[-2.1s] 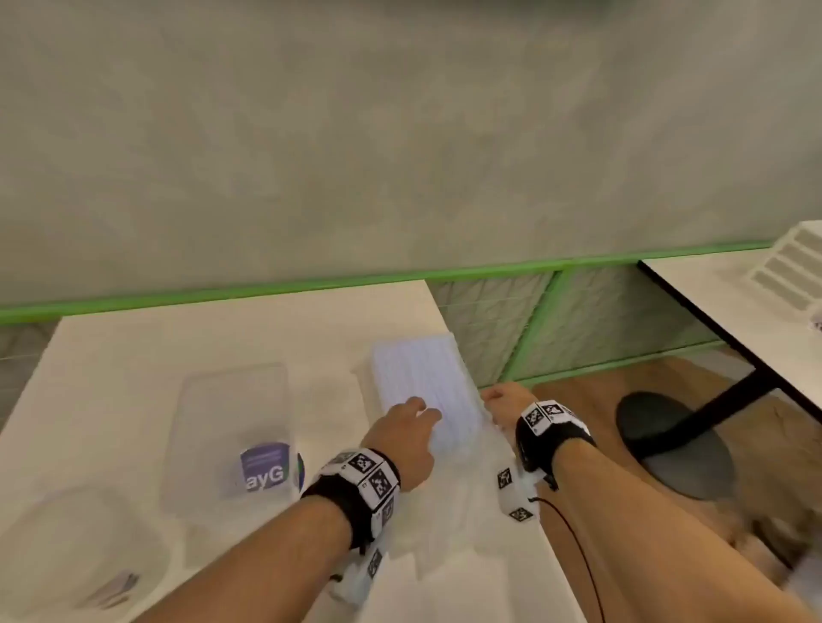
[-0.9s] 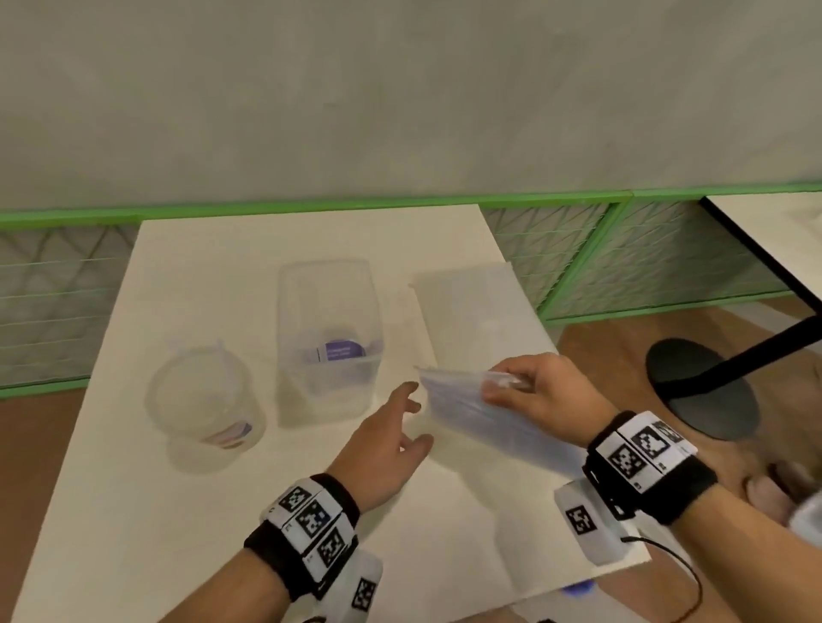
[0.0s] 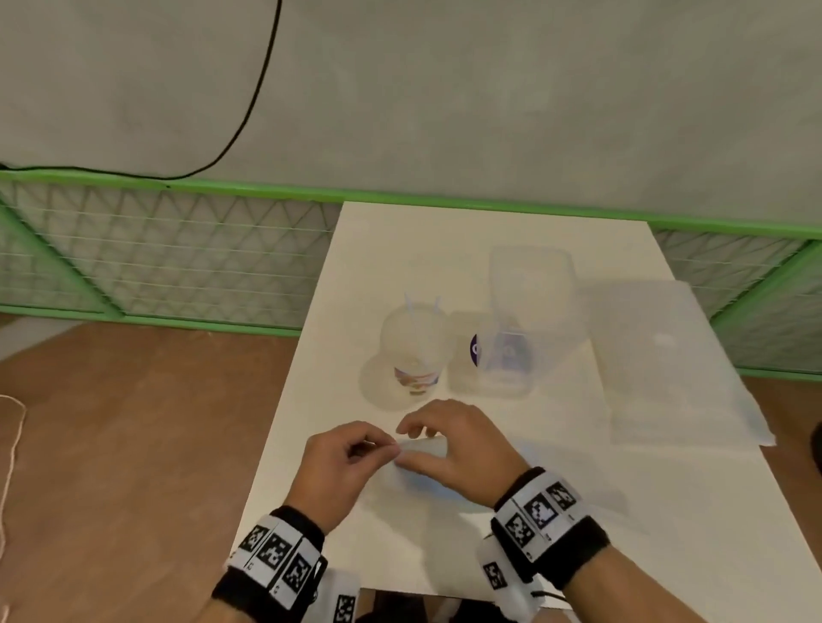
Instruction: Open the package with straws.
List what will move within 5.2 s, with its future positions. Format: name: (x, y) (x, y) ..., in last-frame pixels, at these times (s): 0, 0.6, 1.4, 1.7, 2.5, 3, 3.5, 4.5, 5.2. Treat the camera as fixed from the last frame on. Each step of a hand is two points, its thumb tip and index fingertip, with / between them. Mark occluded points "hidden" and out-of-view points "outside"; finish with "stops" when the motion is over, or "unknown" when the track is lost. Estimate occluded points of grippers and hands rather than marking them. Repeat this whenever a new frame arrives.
clear plastic package of straws: (430, 468) (478, 453) (495, 469) (497, 475) (492, 456) (489, 467) (494, 467) (506, 460) (503, 445)
left hand: (393, 453)/(394, 453) (372, 421)/(376, 422) (451, 427)/(457, 423) (462, 443)/(460, 472) (407, 455)/(436, 452) (403, 484)/(433, 399) (423, 475)/(437, 398) (409, 488)/(437, 471) (415, 467)/(455, 388)
right hand: (395, 457)/(398, 436) (614, 433)/(615, 432) (576, 439)/(559, 436) (574, 455)/(573, 456) (586, 480)/(560, 398) (595, 480)/(539, 402) (576, 476)/(533, 397) (607, 471)/(568, 403) (567, 461)/(552, 391)

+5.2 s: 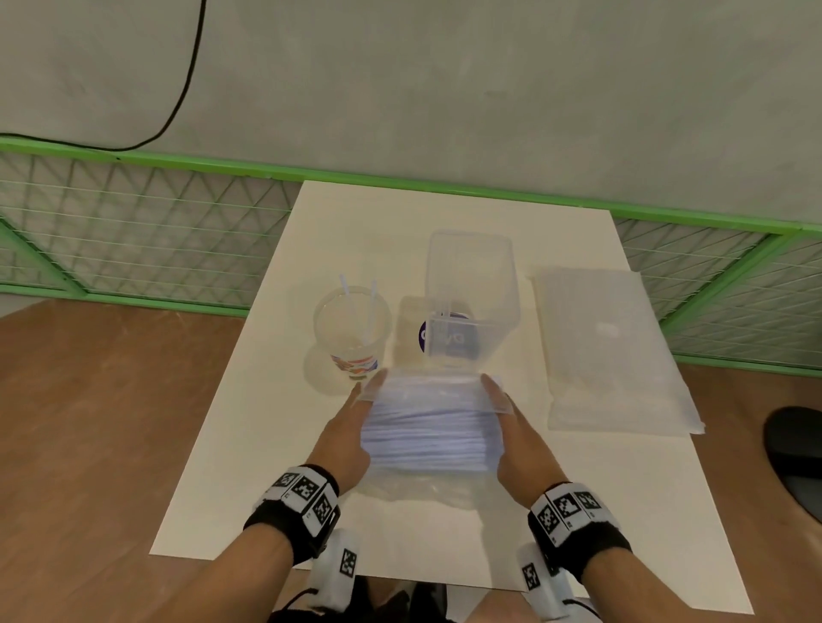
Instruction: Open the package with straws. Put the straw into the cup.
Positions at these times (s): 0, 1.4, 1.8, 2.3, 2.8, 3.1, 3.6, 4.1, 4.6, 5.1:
clear plastic package of straws: (432, 430) (433, 455) (437, 458) (428, 446) (426, 440) (427, 443) (429, 445) (429, 446) (419, 435) (419, 446)
bunch of pale blue wrapped straws: hidden hidden hidden hidden hidden hidden hidden (465, 497) (446, 457) (457, 379)
left hand: (345, 451)/(387, 374) (348, 477)/(366, 383) (339, 495)/(367, 406) (339, 483)/(366, 396) (345, 483)/(365, 401) (340, 495)/(361, 412) (340, 493)/(356, 412) (340, 492)/(355, 413) (338, 487)/(355, 402) (340, 483)/(356, 402)
right hand: (496, 446)/(483, 378) (531, 468)/(501, 392) (539, 494)/(509, 419) (514, 487)/(499, 410) (433, 498)/(413, 479) (402, 491)/(386, 464) (408, 486)/(395, 473) (396, 499)/(401, 481) (403, 445)/(400, 466) (419, 374)/(420, 385)

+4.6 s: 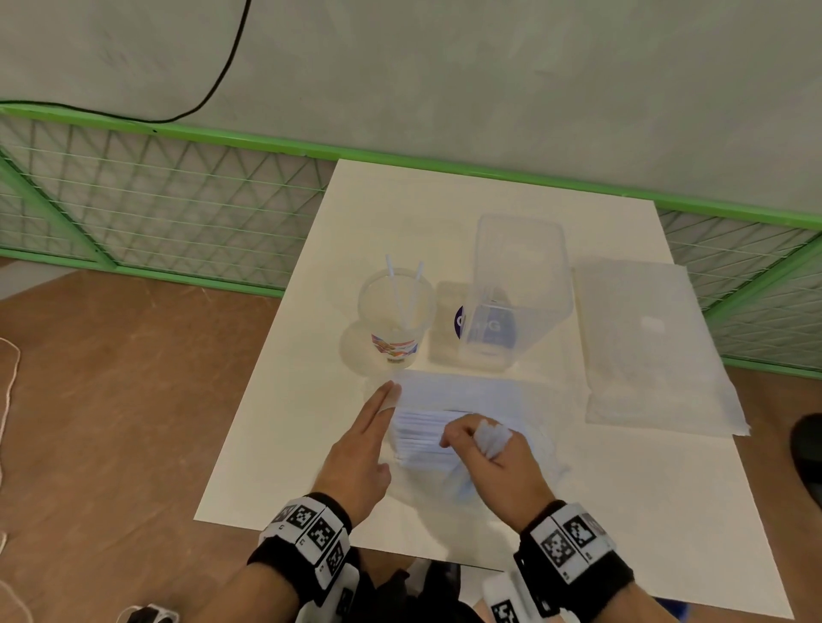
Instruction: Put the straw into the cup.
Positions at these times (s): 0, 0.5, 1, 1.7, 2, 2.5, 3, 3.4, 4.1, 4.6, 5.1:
bunch of pale blue wrapped straws: (485, 444) (505, 367) (400, 292) (403, 297) (403, 297) (403, 297) (403, 297) (403, 297) hidden hidden hidden
bunch of pale blue wrapped straws: hidden hidden hidden hidden hidden (497, 482) (474, 435) (466, 434) (433, 235) hidden hidden
left hand: (380, 467)/(399, 385) (381, 463)/(401, 385) (390, 450)/(397, 380) (384, 455)/(405, 384) (384, 459)/(404, 385) (383, 461)/(407, 385) (382, 457)/(402, 383) (382, 457)/(401, 384) (380, 457)/(398, 382) (383, 456)/(399, 380) (382, 464)/(402, 388)
right hand: (451, 430)/(447, 451) (477, 360)/(477, 371) (392, 237)/(403, 221) (454, 491)/(434, 459) (452, 522)/(440, 490) (442, 499)/(440, 483) (441, 421)/(442, 439) (443, 439)/(478, 461) (410, 222)/(418, 233) (433, 341)/(415, 338) (457, 527)/(440, 487)

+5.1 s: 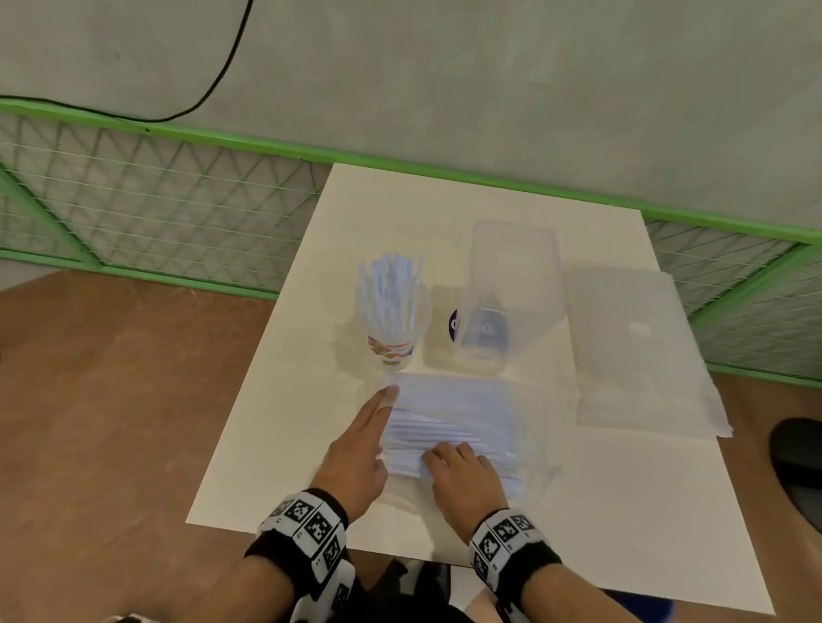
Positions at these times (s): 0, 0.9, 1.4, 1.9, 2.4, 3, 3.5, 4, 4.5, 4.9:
bunch of pale blue wrapped straws: hidden (491, 486) (491, 485) (467, 443) (473, 449) (427, 249) hidden hidden hidden hidden
right hand: (451, 528)/(434, 489) (438, 479)/(431, 455) (446, 470)/(436, 457) (436, 441)/(449, 460) (450, 456)/(464, 470) (409, 246)/(413, 247) (448, 334)/(416, 324) (449, 503)/(427, 465) (444, 519)/(431, 478) (444, 506)/(430, 474)

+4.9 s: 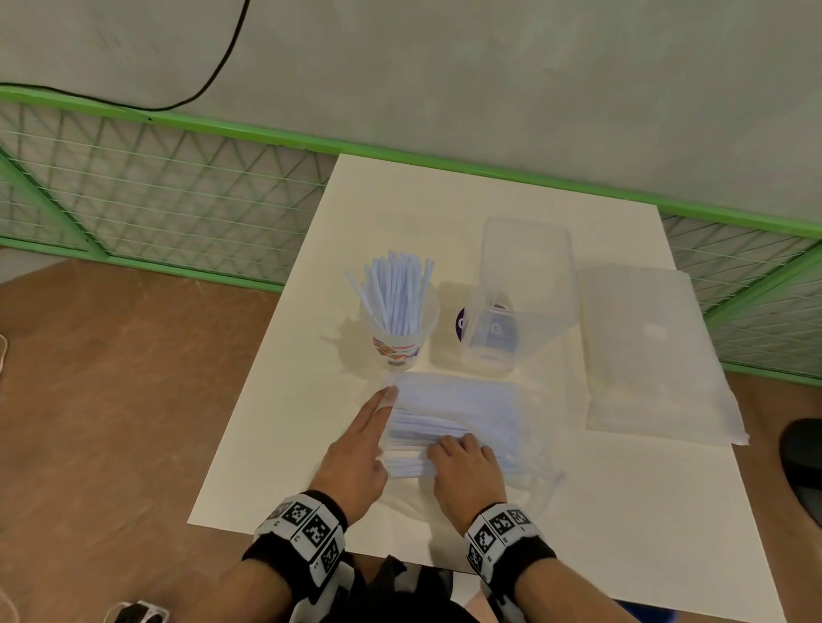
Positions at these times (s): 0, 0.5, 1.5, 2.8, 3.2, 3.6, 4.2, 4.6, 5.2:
clear plastic package of straws: (456, 426) (455, 414) (449, 418) (443, 423) (431, 419) (401, 416) stops
bunch of pale blue wrapped straws: hidden (440, 448) (440, 459) (480, 367) (428, 247) hidden hidden hidden hidden
left hand: (378, 467)/(398, 390) (374, 461)/(389, 379) (367, 464)/(383, 380) (366, 457)/(382, 378) (362, 454)/(377, 375) (337, 441)/(359, 368) (331, 439)/(352, 363) (324, 443)/(345, 366) (325, 441)/(344, 366)
right hand: (448, 510)/(434, 478) (442, 459)/(426, 436) (430, 456)/(419, 433) (449, 376)/(458, 377) (406, 248)/(413, 241) (395, 304)/(440, 249) (347, 302)/(386, 225) (359, 286)/(352, 268) (380, 247)/(382, 247)

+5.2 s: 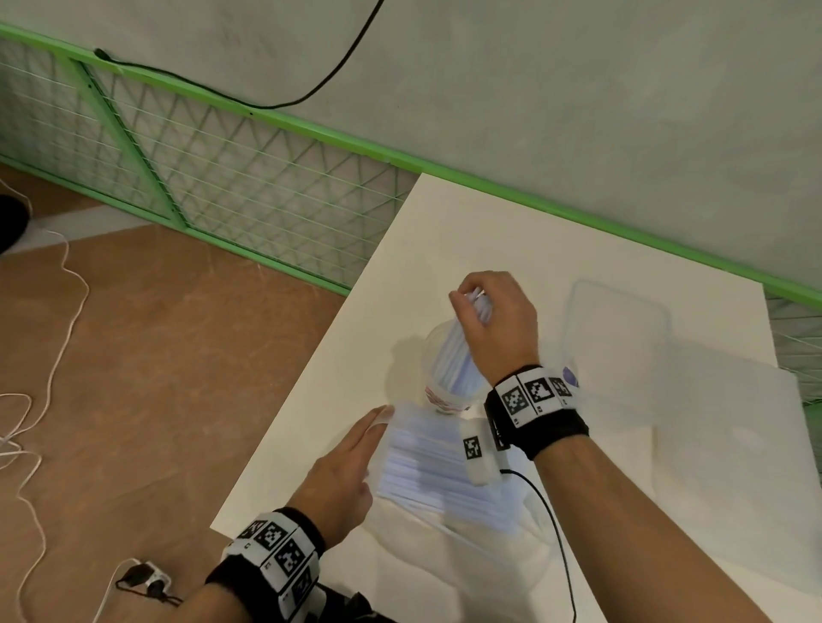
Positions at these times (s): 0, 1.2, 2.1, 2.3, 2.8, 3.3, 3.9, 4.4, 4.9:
bunch of pale blue wrapped straws: hidden hidden hidden hidden hidden (456, 517) (431, 502) (464, 507) (561, 337)
left hand: (360, 483)/(394, 409) (355, 490)/(390, 413) (353, 502)/(401, 420) (355, 504)/(401, 421) (356, 505)/(395, 420) (360, 502)/(396, 417) (355, 497)/(397, 415) stops
right hand: (458, 295)/(459, 294) (449, 318)/(459, 316) (422, 524)/(405, 501) (424, 539)/(411, 504) (423, 535)/(414, 508) (419, 542)/(418, 523) (405, 492)/(419, 514) (438, 507)/(455, 530) (539, 321)/(540, 330)

